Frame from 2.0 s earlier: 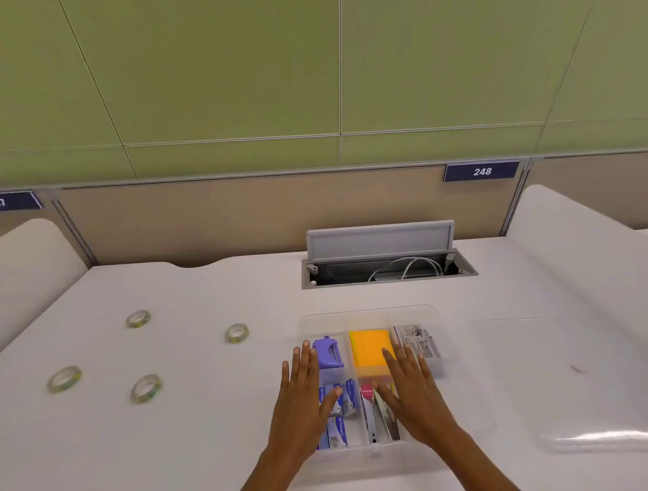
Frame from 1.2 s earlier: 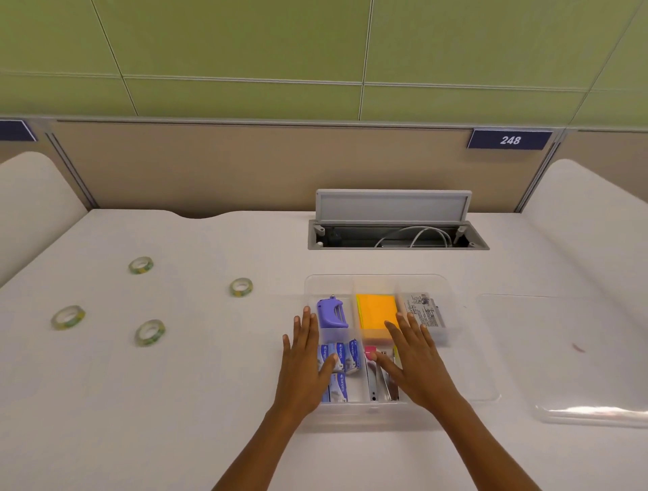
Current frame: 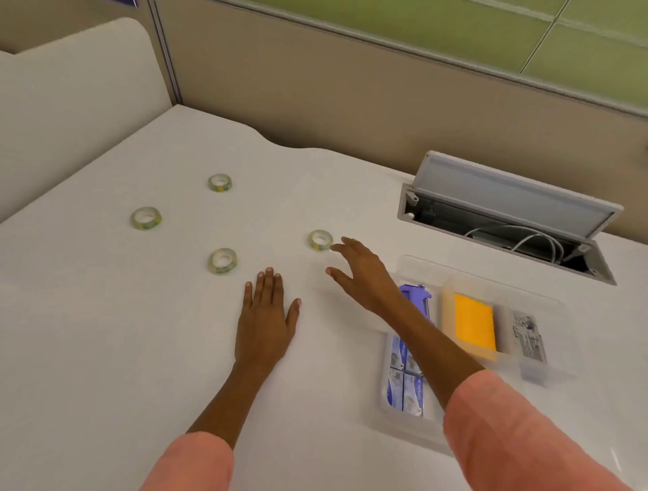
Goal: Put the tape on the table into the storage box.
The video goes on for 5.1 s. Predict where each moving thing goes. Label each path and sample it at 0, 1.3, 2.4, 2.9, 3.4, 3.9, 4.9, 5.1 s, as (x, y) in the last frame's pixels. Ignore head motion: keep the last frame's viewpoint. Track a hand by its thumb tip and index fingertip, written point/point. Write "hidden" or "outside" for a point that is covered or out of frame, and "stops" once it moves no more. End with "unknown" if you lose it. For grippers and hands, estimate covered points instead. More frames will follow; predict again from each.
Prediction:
clear tape roll: (320, 240) (400, 263) (526, 388) (526, 386) (522, 387) stops
clear tape roll: (223, 261) (223, 261) (223, 261) (223, 261) (223, 261) (223, 261) (265, 284) (283, 289)
left hand: (295, 299)/(273, 273) (295, 302)/(274, 275) (295, 320)/(277, 293) (295, 319)/(278, 292) (269, 311)/(257, 283) (212, 293)/(196, 274) (219, 291)/(199, 271) (225, 293)/(199, 273)
right hand: (330, 269)/(334, 245) (397, 279)/(416, 246) (517, 404)/(536, 381) (519, 408)/(533, 379) (494, 339)/(495, 319) (307, 292)/(303, 269) (266, 296)/(273, 283) (282, 302)/(289, 291)

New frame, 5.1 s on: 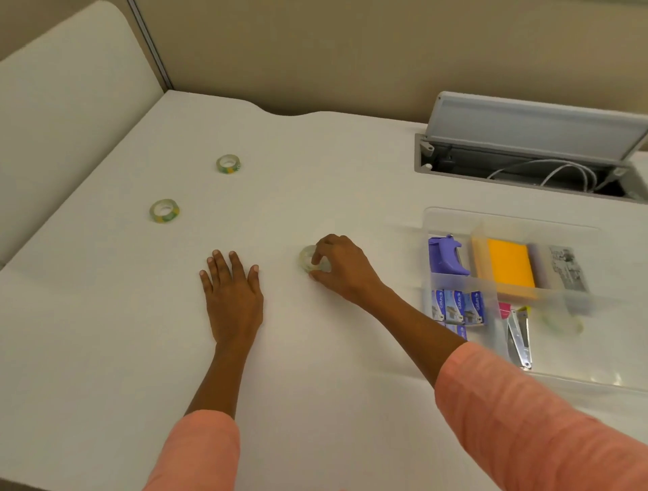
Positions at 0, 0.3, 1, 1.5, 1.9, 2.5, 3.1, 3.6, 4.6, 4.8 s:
clear tape roll: (312, 259) (356, 252) (609, 340) (578, 349) (577, 349) (573, 354) stops
clear tape roll: (164, 211) (164, 211) (164, 211) (164, 211) (164, 211) (164, 211) (164, 211) (161, 211) (294, 264) (341, 272)
left hand: (256, 272)/(227, 256) (274, 272)/(235, 256) (505, 305)/(474, 255) (490, 308)/(454, 259) (486, 304)/(456, 257) (318, 279)/(288, 248) (206, 279)/(171, 266) (203, 276)/(169, 261) (216, 281)/(184, 266) (255, 290)/(227, 269)
right hand: (313, 272)/(318, 261) (352, 269)/(356, 229) (595, 359)/(620, 328) (579, 373)/(587, 346) (582, 372)/(587, 344) (461, 274)/(460, 252) (274, 253)/(259, 224) (201, 226)/(163, 204) (294, 275)/(300, 260) (342, 289)/(348, 251)

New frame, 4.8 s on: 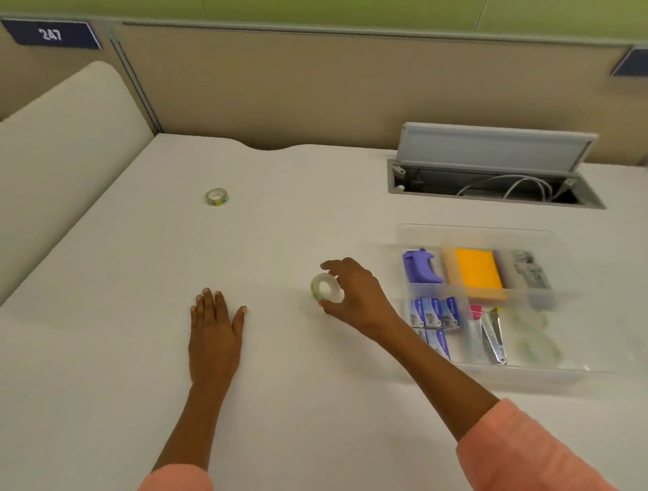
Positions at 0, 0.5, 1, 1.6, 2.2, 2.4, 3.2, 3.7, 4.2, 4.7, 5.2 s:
clear tape roll: (325, 288) (550, 301) (554, 319) (549, 312) (559, 318) stops
clear tape roll: (217, 196) (217, 196) (217, 196) (217, 196) (217, 196) (217, 196) (217, 196) (224, 204) (282, 241) (452, 256) (573, 343)
left hand: (246, 311)/(218, 294) (330, 313)/(301, 292) (345, 312)/(314, 290) (325, 317)/(294, 298) (314, 292)/(288, 271) (274, 280)/(246, 262) (242, 258)/(208, 245) (243, 258)/(209, 245) (253, 260)/(220, 249) (434, 275)/(404, 240) (519, 332)/(471, 280)
right hand: (326, 303)/(330, 268) (545, 321)/(558, 285) (559, 336)/(554, 301) (542, 315)/(534, 281) (410, 270)/(401, 241) (348, 258)/(343, 224) (238, 224)/(227, 198) (228, 226)/(220, 201) (284, 248)/(287, 241) (446, 272)/(448, 237) (566, 357)/(570, 325)

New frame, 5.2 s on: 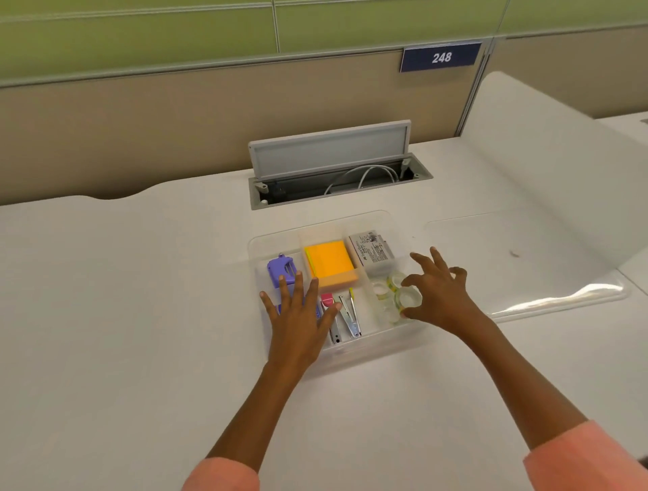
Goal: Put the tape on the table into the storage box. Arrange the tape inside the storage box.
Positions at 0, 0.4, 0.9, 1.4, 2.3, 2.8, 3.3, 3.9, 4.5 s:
clear tape roll: (407, 299) (408, 306) (409, 305) (406, 300) (411, 305) (413, 300) (412, 304) (411, 309) (414, 316)
left hand: (338, 309)/(314, 273) (340, 308)/(314, 273) (341, 307)/(314, 273) (400, 300)/(397, 290) (403, 303)/(398, 317) (392, 293)/(392, 281) (393, 287)/(386, 289) (393, 293)/(389, 303) (385, 295)/(389, 280)
right hand: (402, 313)/(403, 285) (402, 319)/(413, 303) (406, 315)/(408, 291) (415, 291)/(399, 296) (407, 296)/(399, 301) (415, 280)/(401, 273) (403, 287)/(388, 282) (413, 301)/(401, 296) (457, 286)/(445, 267)

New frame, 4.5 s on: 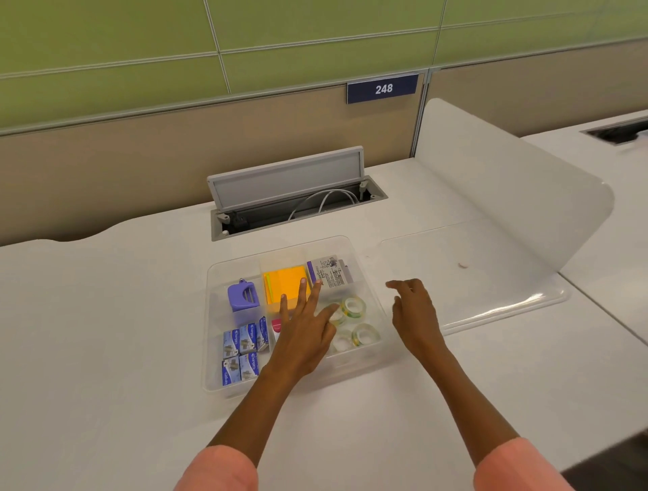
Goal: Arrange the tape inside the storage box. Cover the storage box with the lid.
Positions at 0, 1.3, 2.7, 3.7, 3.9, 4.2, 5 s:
clear plastic lid: (468, 274) (394, 228) (283, 285) (284, 309) (288, 305) stops
left hand: (330, 317)/(337, 301) (287, 341)/(263, 287) (193, 356)/(186, 336) (209, 340)/(200, 318) (232, 301)/(218, 276) (242, 277)/(223, 255) (254, 277)/(233, 256)
right hand: (400, 302)/(390, 284) (406, 221)/(399, 224) (369, 290)/(377, 288) (364, 295)/(378, 272) (328, 277)/(339, 246) (314, 263)/(323, 234) (305, 261)/(321, 236)

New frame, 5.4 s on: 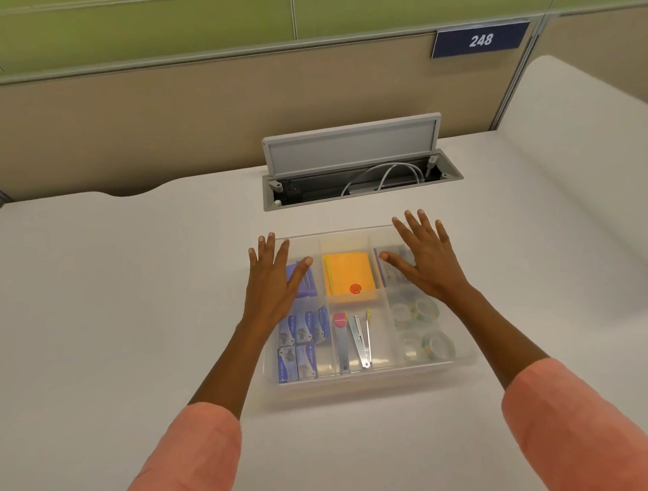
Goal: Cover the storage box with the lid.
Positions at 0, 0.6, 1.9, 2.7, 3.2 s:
left hand: (311, 257)/(285, 234) (305, 321)/(268, 287) (309, 268)/(277, 237) (310, 317)/(277, 285) (304, 327)/(271, 294)
right hand: (388, 253)/(396, 217) (396, 333)/(413, 275) (399, 333)/(409, 276) (399, 335)/(404, 278) (394, 334)/(404, 282)

